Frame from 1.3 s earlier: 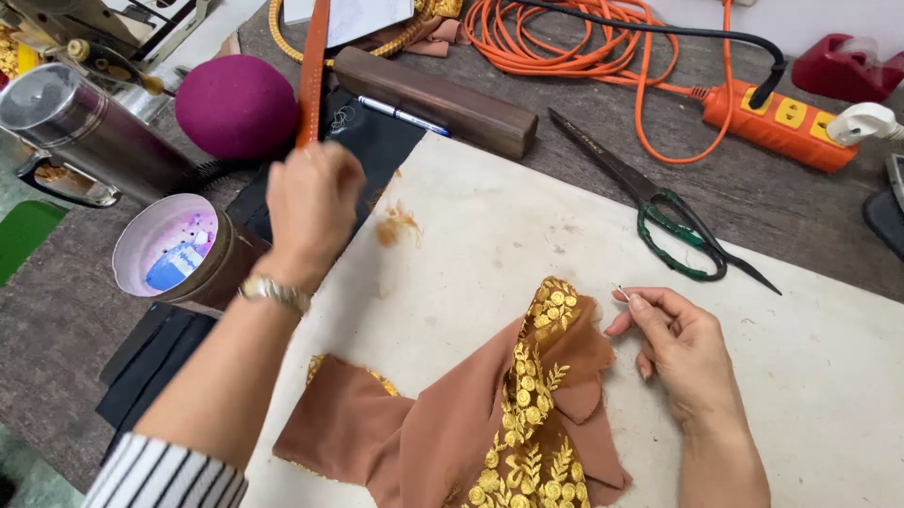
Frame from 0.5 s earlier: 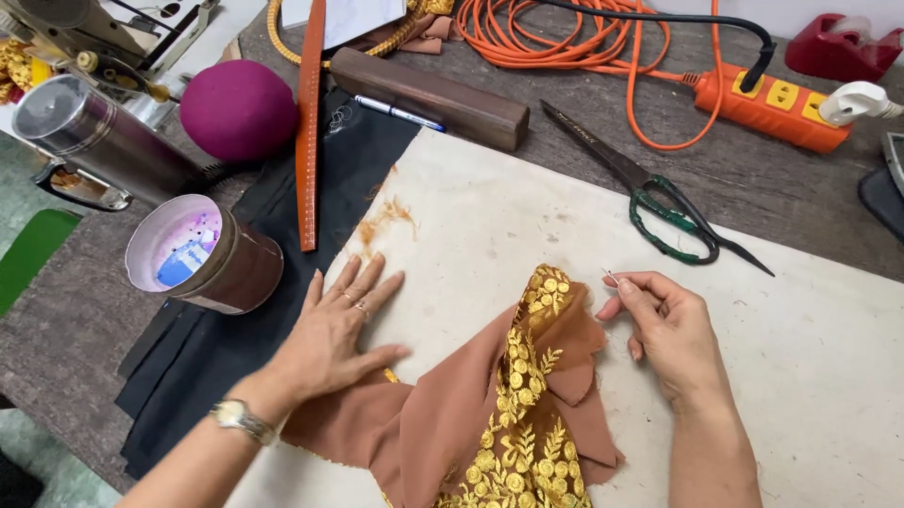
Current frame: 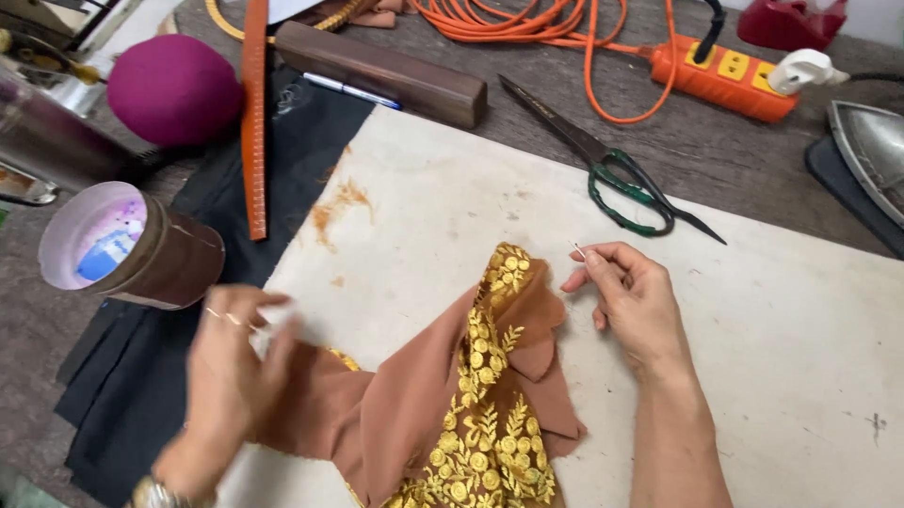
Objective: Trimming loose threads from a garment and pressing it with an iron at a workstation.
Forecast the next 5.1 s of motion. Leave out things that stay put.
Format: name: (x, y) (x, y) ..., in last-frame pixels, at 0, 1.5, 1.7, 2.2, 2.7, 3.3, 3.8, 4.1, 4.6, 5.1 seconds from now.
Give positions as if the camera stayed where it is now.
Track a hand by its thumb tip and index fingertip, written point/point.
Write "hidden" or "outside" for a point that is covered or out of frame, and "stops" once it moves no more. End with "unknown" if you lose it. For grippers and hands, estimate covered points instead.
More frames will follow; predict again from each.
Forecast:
brown garment with gold embroidered lace: (452, 388) (441, 414) (425, 424) (429, 468) (446, 463) (422, 434) (432, 486) outside outside (445, 486)
blue-handled seam ripper: hidden (546, 314) (521, 342) (619, 442) outside (655, 478) outside outside outside outside
left hand: (290, 324)/(286, 303) (369, 378)/(384, 358) (337, 402)/(358, 378) (367, 475)/(383, 422) outside (571, 440)/(564, 418) (468, 457)/(505, 447) outside outside outside
right hand: (585, 253)/(571, 259) (495, 323)/(497, 337) (459, 368)/(453, 351) (545, 430)/(527, 452) outside (599, 470)/(615, 462) (620, 507)/(616, 503) outside/(588, 463) outside outside

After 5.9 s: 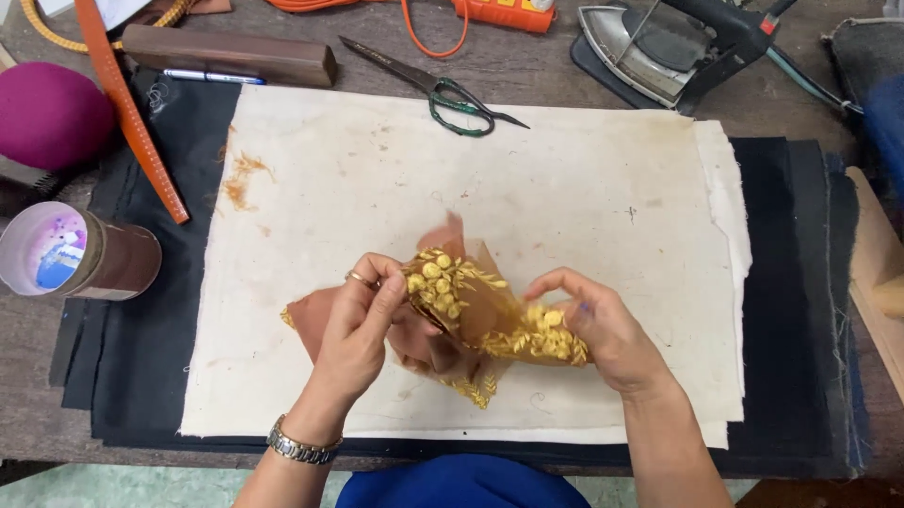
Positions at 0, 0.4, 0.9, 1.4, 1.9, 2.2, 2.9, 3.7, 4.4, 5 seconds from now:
brown garment with gold embroidered lace: (445, 310) (436, 321) (426, 322) (424, 314) (439, 322) (436, 317) (431, 319) (429, 325) (433, 334) (386, 276)
blue-handled seam ripper: (583, 305) (592, 306) (583, 311) (592, 308) (604, 307) (600, 257) (196, 311) (186, 316) stops
left hand: (398, 277)/(411, 283) (447, 328)/(469, 287) (486, 347)/(515, 305) (484, 356)/(508, 329) (480, 316)/(482, 317) (408, 313)/(405, 328) (210, 327)/(201, 323) (463, 354)/(448, 336) (403, 354)/(399, 324) (337, 396)/(357, 377)
right hand: (561, 301)/(528, 294) (545, 304)/(544, 318) (530, 340)/(533, 305) (526, 320)/(527, 320) (547, 311)/(546, 307) (591, 262)/(569, 274) (542, 268)/(537, 249) (539, 417)/(542, 416) (513, 309)/(519, 303) (622, 311)/(616, 313)

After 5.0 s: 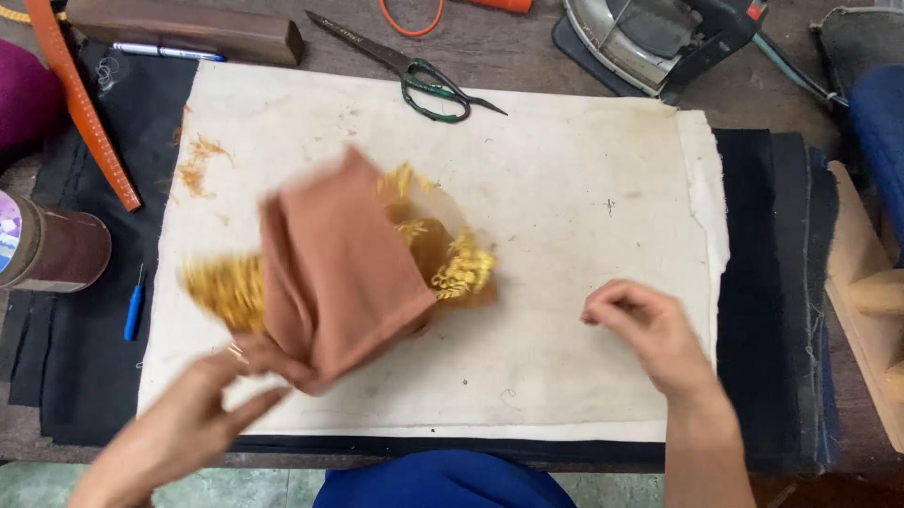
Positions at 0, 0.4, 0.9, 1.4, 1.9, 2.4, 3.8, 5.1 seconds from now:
brown garment with gold embroidered lace: (346, 268) (373, 302) (369, 306) (387, 278) (400, 274) (335, 323) (420, 333) (446, 324)
left hand: (289, 395)/(311, 375) (321, 336)/(306, 318) (317, 326)/(309, 321) (223, 299)/(220, 292) (206, 295)/(203, 301) (14, 346)/(16, 342) (285, 288)/(268, 275) (445, 356)/(417, 294)
right hand: (591, 308)/(585, 309) (517, 300)/(513, 296) (465, 293)/(470, 265) (565, 261)/(568, 257) (489, 297)/(493, 275) (459, 355)/(449, 361) (620, 335)/(610, 333) (580, 349)/(584, 332)

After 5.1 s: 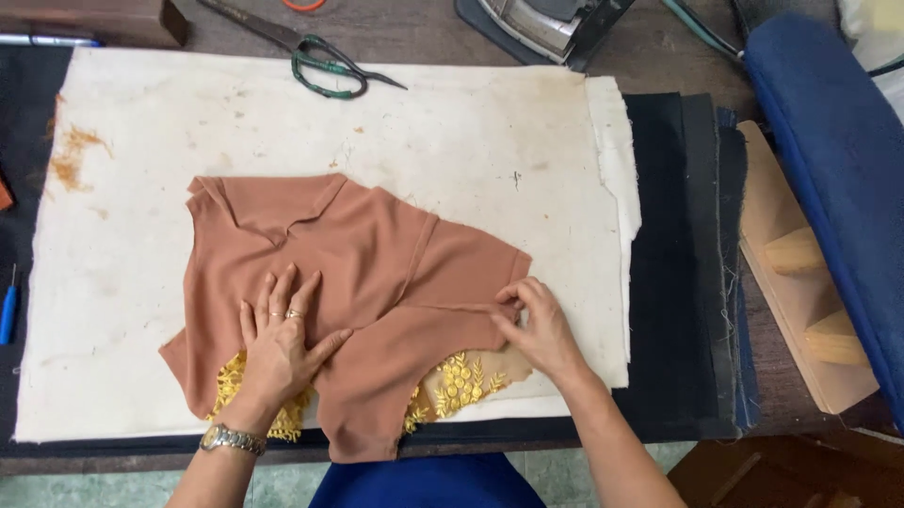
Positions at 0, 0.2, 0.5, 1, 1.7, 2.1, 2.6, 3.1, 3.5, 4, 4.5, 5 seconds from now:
brown garment with gold embroidered lace: (353, 303) (354, 298) (351, 300) (348, 297) (344, 294) (349, 298) (259, 277) (248, 277) (240, 285) (276, 295) (276, 295) (297, 282)
blue-handled seam ripper: (8, 310) (8, 310) (8, 310) (8, 310) (8, 310) (8, 310) (8, 310) (8, 310) (8, 310) (27, 299) (351, 331) (482, 298)
left hand: (350, 335)/(319, 274) (348, 333)/(320, 272) (343, 331)/(322, 271) (341, 331)/(322, 272) (213, 185)/(205, 195) (181, 208)/(160, 193) (368, 307)/(383, 290) (358, 318)/(359, 288) (343, 309)/(346, 312) (27, 313)/outside (353, 336)/(351, 328) (414, 273)/(407, 271)
right hand: (494, 320)/(498, 303) (502, 322)/(502, 305) (513, 321)/(514, 303) (520, 299)/(522, 281) (513, 313)/(513, 295) (505, 300)/(506, 284) (384, 322)/(404, 278) (378, 316)/(379, 313) (370, 315)/(370, 317) (406, 295)/(401, 278) (362, 312)/(352, 312) (450, 283)/(454, 273)

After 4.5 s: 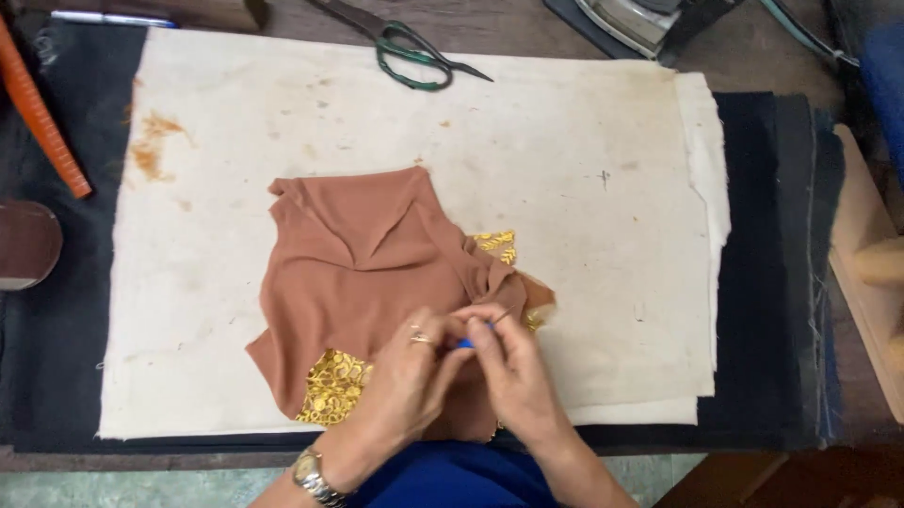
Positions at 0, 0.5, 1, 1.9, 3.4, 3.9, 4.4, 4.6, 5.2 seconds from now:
blue-handled seam ripper: (465, 343) (600, 311) (579, 348) (572, 402) (573, 411) (525, 357) (522, 356) (522, 356) (518, 336)
left hand: (467, 348)/(463, 340) (516, 281)/(507, 278) (504, 336)/(493, 332) (489, 328)/(479, 338) (503, 343)/(494, 346) (504, 343)/(497, 356) (496, 342)/(489, 349) (499, 344)/(490, 350) (511, 352)/(500, 364)
right hand: (474, 323)/(456, 320) (559, 293)/(559, 281) (517, 332)/(510, 331) (528, 365)/(517, 328) (529, 369)/(513, 333) (529, 369)/(514, 333) (529, 366)/(513, 336) (530, 369)/(513, 337) (533, 363)/(521, 344)

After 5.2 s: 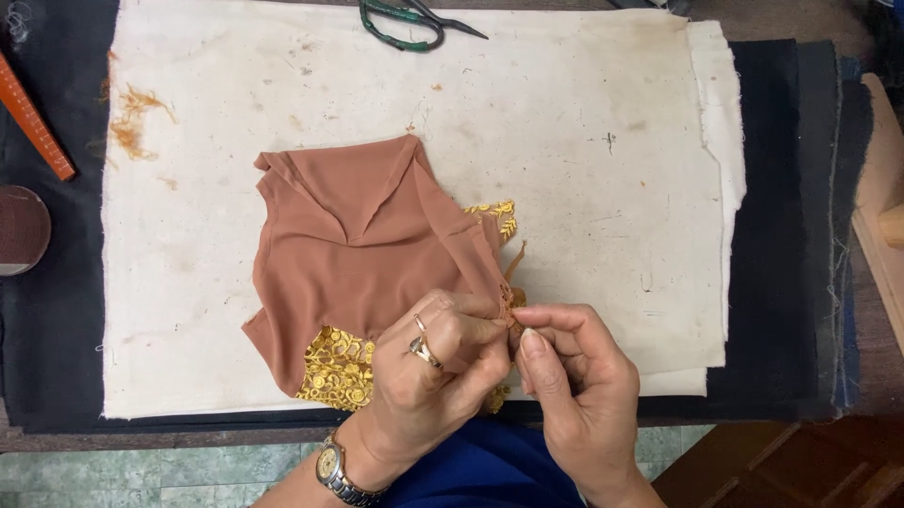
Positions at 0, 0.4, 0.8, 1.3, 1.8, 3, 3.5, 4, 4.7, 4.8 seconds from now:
blue-handled seam ripper: (513, 310) (511, 299) (508, 286) (550, 335) (570, 349) (561, 373) (528, 320) (578, 337) (569, 324) (569, 324)
left hand: (504, 328)/(493, 341) (512, 336)/(502, 343) (516, 333)/(505, 340) (484, 306)/(484, 285) (474, 298)/(474, 295) (499, 324)/(496, 317) (511, 330)/(507, 322) (477, 298)/(473, 307) (497, 305)/(491, 313) (494, 302)/(489, 312)
right hand: (531, 339)/(518, 319) (528, 331)/(505, 305) (523, 293)/(515, 327) (498, 318)/(504, 314) (533, 312)/(528, 278) (524, 333)/(504, 301) (533, 327)/(507, 309) (525, 323)/(539, 304) (528, 307)/(523, 298) (528, 306)/(521, 299)

